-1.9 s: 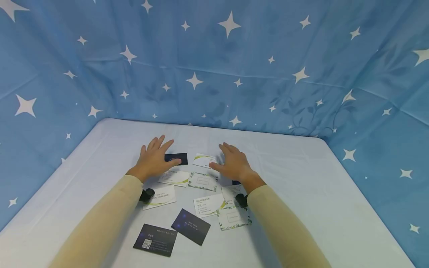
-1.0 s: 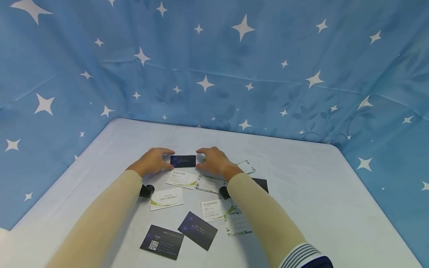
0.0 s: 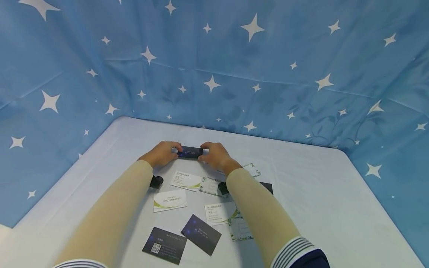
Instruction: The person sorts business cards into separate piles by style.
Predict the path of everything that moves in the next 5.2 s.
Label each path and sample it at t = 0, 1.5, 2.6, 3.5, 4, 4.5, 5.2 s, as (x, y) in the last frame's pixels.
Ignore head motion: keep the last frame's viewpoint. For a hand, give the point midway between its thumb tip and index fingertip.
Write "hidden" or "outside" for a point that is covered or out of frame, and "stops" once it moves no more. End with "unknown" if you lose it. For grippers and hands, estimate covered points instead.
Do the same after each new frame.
left hand: (183, 154) (180, 146) (186, 149) (195, 210) (195, 223) (193, 227) (196, 228)
right hand: (202, 153) (206, 150) (208, 154) (218, 228) (218, 223) (216, 227) (216, 231)

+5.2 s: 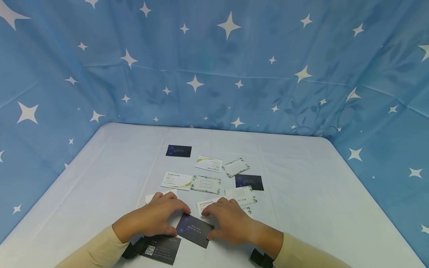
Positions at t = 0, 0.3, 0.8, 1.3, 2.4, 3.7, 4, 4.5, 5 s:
dark blue business card: (194, 230) (195, 227) (195, 215) (194, 194) (180, 153) stops
left hand: (186, 226) (187, 225) (185, 211) (183, 193) (174, 153) (174, 150) (173, 150) (172, 148) (169, 158)
right hand: (207, 227) (206, 226) (208, 219) (207, 197) (192, 155) (191, 150) (191, 151) (189, 149) (181, 155)

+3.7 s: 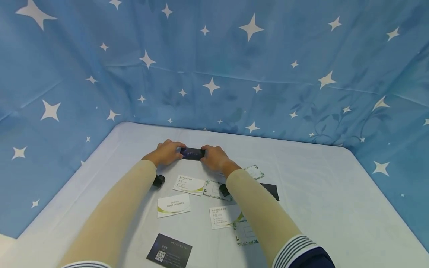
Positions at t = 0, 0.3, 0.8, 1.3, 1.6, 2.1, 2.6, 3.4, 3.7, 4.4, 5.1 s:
dark business card with QR code: (170, 252) (170, 252) (170, 252) (170, 252) (170, 252) (170, 252) (177, 244) (190, 228) (190, 228) (191, 225) (192, 197)
left hand: (187, 152) (187, 152) (185, 150) (183, 161) (179, 175) (175, 196) (180, 203) (185, 224) (185, 224) (185, 227) (186, 200)
right hand: (204, 154) (204, 154) (203, 152) (195, 159) (188, 181) (179, 243) (190, 250) (198, 230) (197, 234) (198, 226) (204, 196)

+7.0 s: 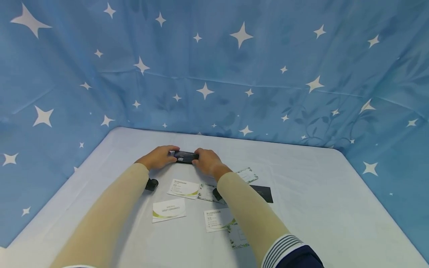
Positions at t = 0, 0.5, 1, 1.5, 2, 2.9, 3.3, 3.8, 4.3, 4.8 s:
dark blue business card: (261, 194) (261, 194) (261, 194) (261, 194) (261, 194) (261, 194) (259, 193) (260, 192) (259, 189) (256, 183)
right hand: (196, 157) (197, 157) (197, 158) (197, 157) (200, 150) (268, 189) (269, 193) (270, 193) (270, 190) (269, 183)

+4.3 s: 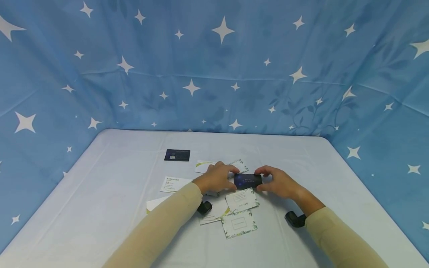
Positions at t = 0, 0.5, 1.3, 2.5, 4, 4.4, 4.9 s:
dark blue business card: (248, 181) (245, 175) (225, 162) (179, 153) stops
left hand: (242, 181) (239, 174) (218, 160) (173, 151) (170, 151) (184, 154) (202, 163)
right hand: (260, 181) (258, 175) (240, 162) (192, 152) (190, 150) (211, 152) (217, 166)

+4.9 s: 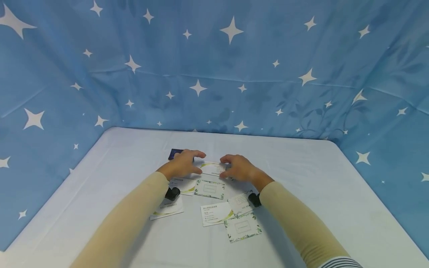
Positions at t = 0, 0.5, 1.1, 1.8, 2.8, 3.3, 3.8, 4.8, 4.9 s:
white business card with yellow-green curve: (212, 170) (213, 169) (210, 157) (207, 158) (206, 157) (206, 157) (206, 157) hidden hidden
white business card with yellow-green curve: (182, 186) (182, 186) (182, 186) (182, 186) (182, 186) (180, 186) (183, 177) (208, 156) (208, 157)
left hand: (207, 164) (210, 166) (206, 156) (204, 156) (186, 179) (176, 185) (179, 176) (206, 156) (206, 156)
right hand: (222, 168) (224, 169) (220, 156) (218, 156) (195, 182) (192, 188) (196, 177) (221, 155) (221, 156)

